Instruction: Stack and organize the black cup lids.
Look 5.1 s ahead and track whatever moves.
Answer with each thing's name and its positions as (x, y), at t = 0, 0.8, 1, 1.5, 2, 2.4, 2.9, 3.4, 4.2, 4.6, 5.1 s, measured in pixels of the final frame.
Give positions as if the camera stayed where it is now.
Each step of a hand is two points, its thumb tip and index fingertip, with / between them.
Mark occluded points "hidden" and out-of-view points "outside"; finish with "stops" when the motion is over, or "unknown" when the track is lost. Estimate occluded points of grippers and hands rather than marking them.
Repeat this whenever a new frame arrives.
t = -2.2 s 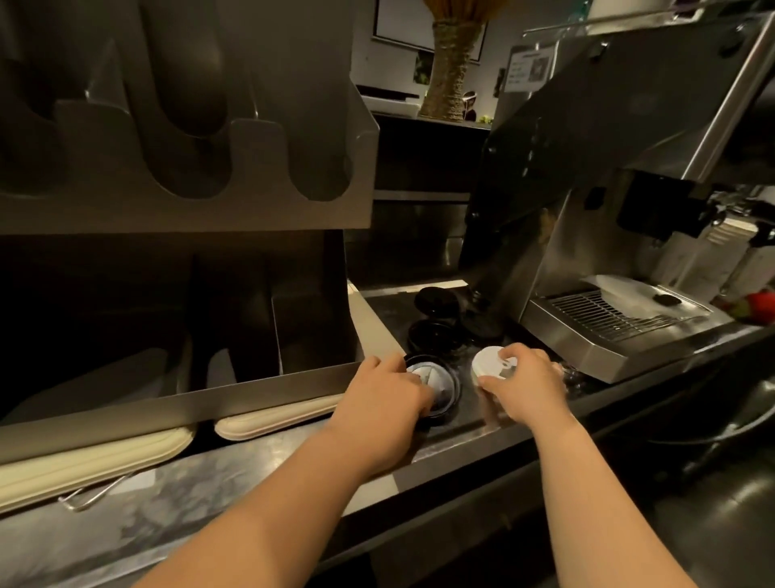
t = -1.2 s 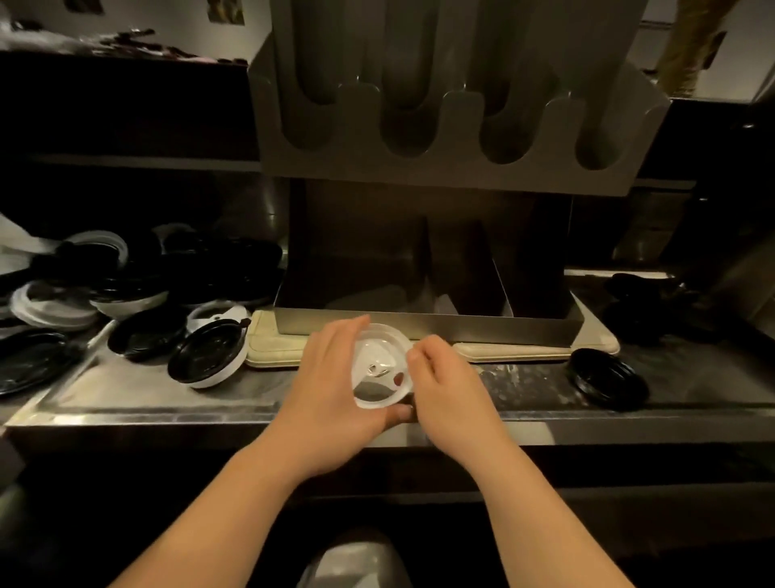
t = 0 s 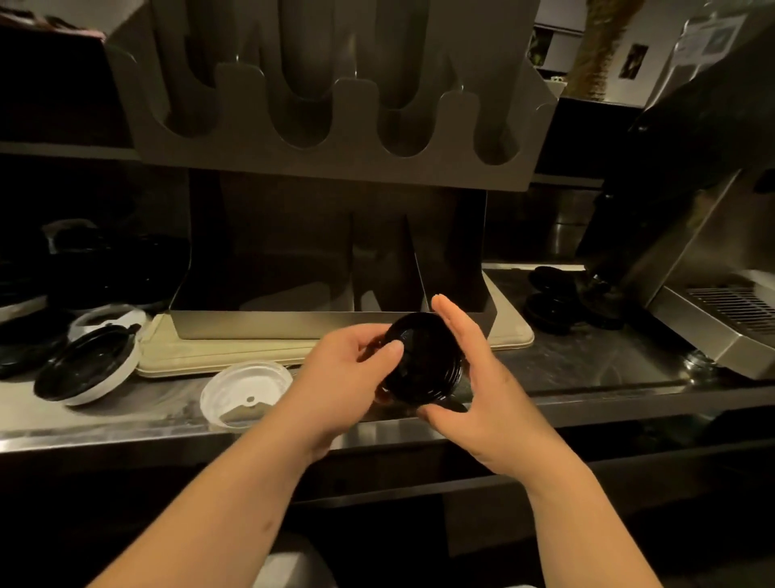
black cup lid: (421, 359) (475, 377) (481, 375) (484, 375) (484, 375) (484, 375) (484, 375) hidden hidden hidden hidden
black cup lid: (550, 313) (550, 313) (550, 313) (541, 292) (434, 314) (360, 369) (374, 375) stops
black cup lid: (551, 280) (551, 280) (551, 280) (551, 280) (551, 280) (551, 280) (551, 280) (551, 280) (543, 275) (536, 270) (657, 227)
black cup lid: (602, 310) (602, 310) (602, 310) (602, 310) (602, 310) (602, 310) (602, 310) hidden hidden (542, 310) (587, 299)
left hand: (400, 343)/(411, 323) (472, 363)/(461, 340) (483, 360)/(477, 344) (483, 336)/(489, 334) (425, 316)/(428, 298) (342, 350)/(334, 319) (357, 386)/(370, 384) (546, 332)/(546, 329) (560, 328)/(547, 336) (552, 333)/(541, 341) (543, 340)/(537, 324)
right hand: (410, 406)/(435, 298) (456, 404)/(490, 328) (536, 347)/(548, 317) (562, 323)/(553, 313) (481, 348)/(468, 320) (398, 396)/(384, 384) (394, 406)/(378, 395) (562, 306)/(555, 299) (527, 275)/(570, 278) (522, 272)/(558, 270) (721, 228)/(601, 243)

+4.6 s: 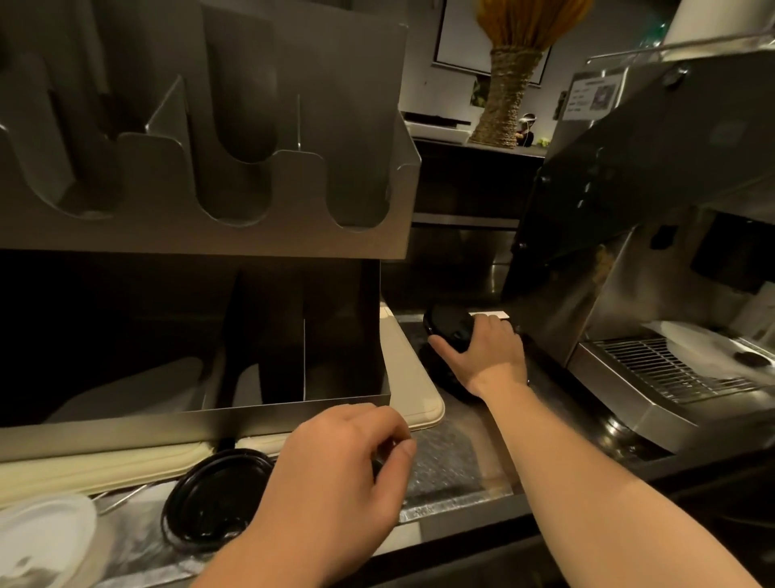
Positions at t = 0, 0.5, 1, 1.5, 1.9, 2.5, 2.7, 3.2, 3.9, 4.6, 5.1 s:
black cup lid: (451, 327) (536, 310) (408, 404) (326, 427) (291, 441) (224, 479) (195, 508) hidden hidden hidden hidden
black cup lid: (458, 373) (468, 395) (293, 506) (121, 491) (72, 486) (99, 519) (90, 496) hidden hidden hidden hidden
stack of black cup lids: hidden hidden hidden hidden hidden hidden hidden (164, 504) (207, 435) (189, 505) (221, 472)
left hand: (421, 448)/(415, 453) (395, 475)/(385, 454) (266, 549)/(261, 494) (103, 497)/(109, 474) (60, 489)/(56, 450) (64, 472)/(126, 443) (64, 478)/(146, 441) (134, 490)/(163, 455) (160, 396)/(209, 395) (155, 547)/(140, 465) (152, 528)/(128, 458)
right hand: (432, 332)/(474, 326) (594, 324)/(485, 322) (455, 444)/(338, 382) (395, 411)/(303, 393) (295, 440)/(292, 402) (243, 463)/(240, 433) (220, 469)/(222, 454) (212, 462)/(225, 437) (173, 520)/(220, 396) (159, 563)/(214, 471) (181, 495)/(226, 433)

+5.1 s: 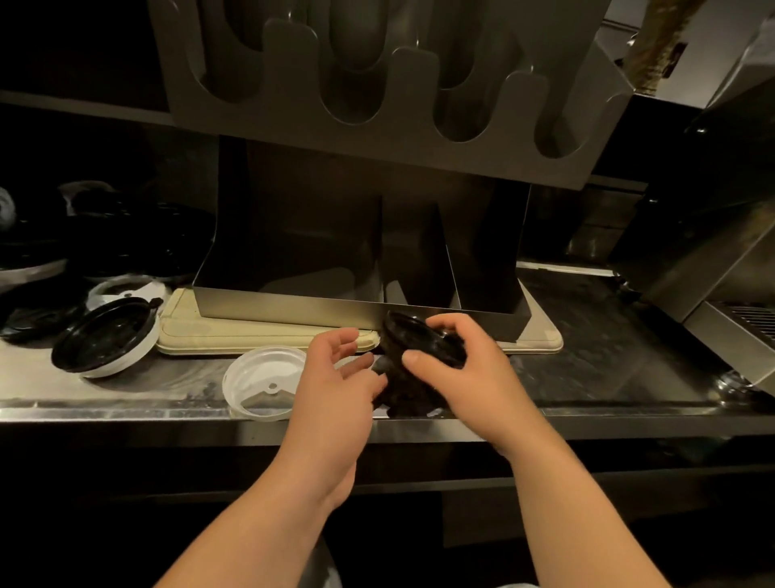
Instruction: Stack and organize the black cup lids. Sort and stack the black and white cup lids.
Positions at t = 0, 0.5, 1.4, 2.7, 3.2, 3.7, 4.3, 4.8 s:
black cup lid: hidden hidden hidden hidden (500, 378) (479, 375) stops
stack of black cup lids: (424, 343) (433, 324) (425, 333) (399, 369) (421, 377) (403, 375) (416, 387) (416, 387)
white cup lid: (124, 356) (124, 356) (124, 356) (124, 356) (124, 356) (124, 356) (123, 350) (83, 310)
black cup lid: (105, 335) (105, 335) (105, 335) (105, 335) (105, 335) (105, 335) (103, 330) (45, 311)
left hand: (381, 372)/(367, 319) (433, 356)/(404, 289) (423, 377)/(421, 292) (406, 400)/(386, 384) (440, 404)/(404, 381) (420, 411)/(402, 360) (141, 351)/(91, 306) (95, 325)/(12, 250)
right hand: (401, 352)/(420, 317) (453, 307)/(405, 311) (464, 305)/(406, 319) (435, 399)/(454, 400) (481, 386)/(490, 338) (447, 376)/(439, 346) (155, 331)/(145, 295) (77, 256)/(64, 243)

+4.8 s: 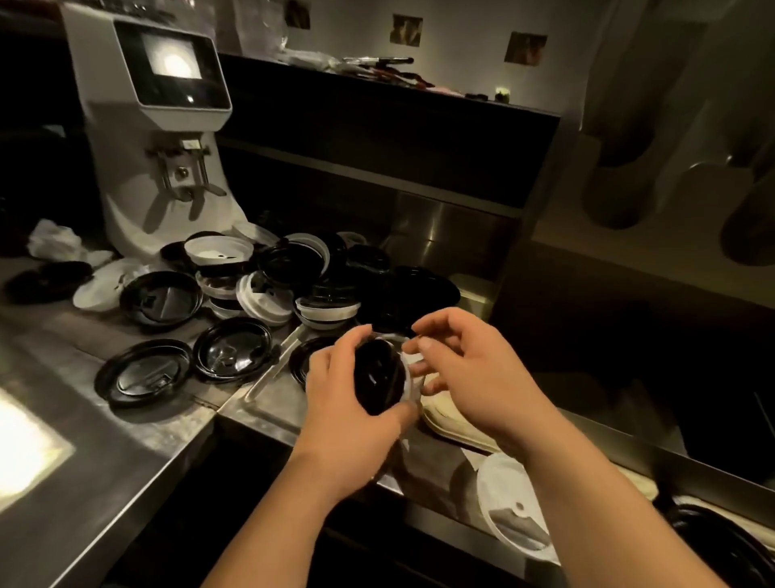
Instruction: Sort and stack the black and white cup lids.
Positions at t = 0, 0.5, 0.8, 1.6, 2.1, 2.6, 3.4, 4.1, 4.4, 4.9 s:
black cup lid: (418, 309) (403, 313) (397, 309) (589, 400) outside outside (731, 567) (730, 565) (767, 583) hidden
black cup lid: (308, 358) (308, 358) (328, 353) (476, 381) outside outside (712, 578) (703, 571) outside outside
white cup lid: (404, 383) hidden hidden (441, 413) outside outside outside outside outside outside
black cup lid: (378, 376) (347, 371) (361, 374) (419, 390) outside outside outside outside outside outside
left hand: (414, 402)/(376, 321) (364, 382)/(341, 322) (355, 376)/(334, 327) (512, 405)/(444, 348) outside outside/(716, 561) outside/(676, 523) outside/(683, 522) outside/(753, 576) outside
right hand: (420, 338)/(411, 324) (413, 353)/(426, 312) (420, 341)/(425, 320) (631, 418)/(591, 391) outside outside outside/(681, 496) outside/(705, 504) outside/(752, 496) outside

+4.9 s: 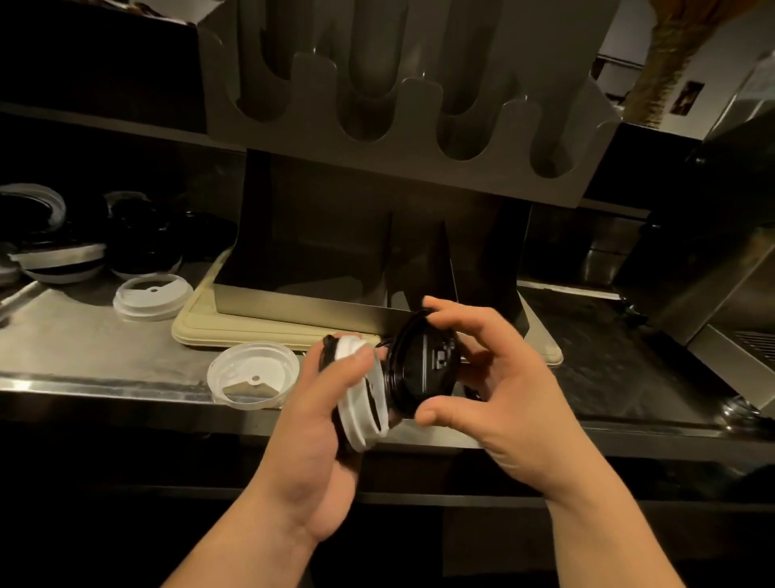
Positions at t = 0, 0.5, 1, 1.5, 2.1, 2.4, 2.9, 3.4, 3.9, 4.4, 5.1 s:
black cup lid: (424, 361) (540, 340) (507, 389) (500, 390) (493, 384) (490, 380) (519, 388) stops
white cup lid: (362, 393) (406, 381) (462, 409) (465, 408) (432, 402) (424, 408) (417, 399) (383, 388) (251, 369) (246, 371) (241, 372)
black cup lid: (333, 382) (384, 374) (448, 388) (453, 386) (410, 385) (397, 390) (396, 411) (284, 382) (81, 382) (125, 371) (383, 332)
left hand: (379, 360)/(388, 337) (425, 348)/(419, 322) (500, 398)/(479, 353) (512, 403)/(481, 348) (458, 370)/(445, 340) (444, 376)/(438, 347) (397, 327)/(426, 337) (238, 335)/(324, 332) (54, 352)/(90, 321) (79, 326)/(152, 311) (419, 367)/(399, 272)
right hand: (406, 420)/(422, 325) (535, 382)/(559, 316) (508, 397)/(523, 337) (498, 403)/(508, 347) (467, 389)/(481, 342) (464, 369)/(478, 346) (399, 452)/(402, 317) (370, 452)/(386, 357) (216, 395)/(246, 326) (205, 410)/(252, 314) (408, 333)/(399, 321)

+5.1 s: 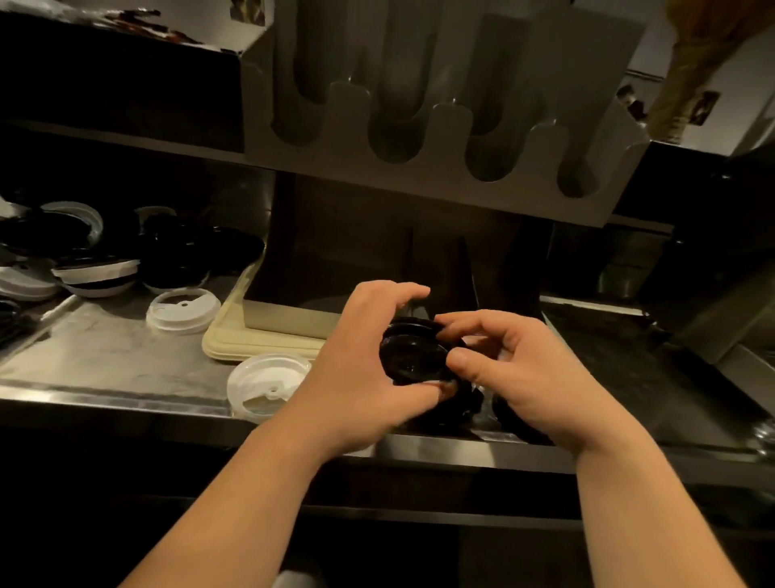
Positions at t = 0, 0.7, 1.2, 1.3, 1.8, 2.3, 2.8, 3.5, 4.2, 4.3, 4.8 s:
stack of black cup lids: (442, 409) (442, 409) (442, 409) (442, 409) (442, 409) (437, 393) (428, 387) (432, 373) (435, 392) (429, 392) (403, 380)
black cup lid: (417, 353) (441, 368) (436, 377) (435, 377) (433, 374) (437, 376) (435, 375) hidden hidden hidden hidden
left hand: (453, 388)/(434, 294) (408, 387)/(426, 375) (423, 403)/(430, 382) (424, 402)/(431, 384) (434, 412)/(443, 388) (437, 409)/(445, 386) (433, 411)/(417, 333) (462, 401)/(429, 329) (434, 403)/(403, 341) (426, 400)/(408, 357) (229, 328)/(228, 331)
right hand: (442, 354)/(432, 342) (458, 385)/(459, 384) (449, 395)/(448, 391) (445, 393)/(445, 391) (461, 386)/(447, 387) (456, 375)/(457, 342) (457, 377)/(448, 352) (436, 373)/(436, 332) (428, 433)/(434, 359) (423, 430)/(429, 358) (272, 361)/(265, 338)

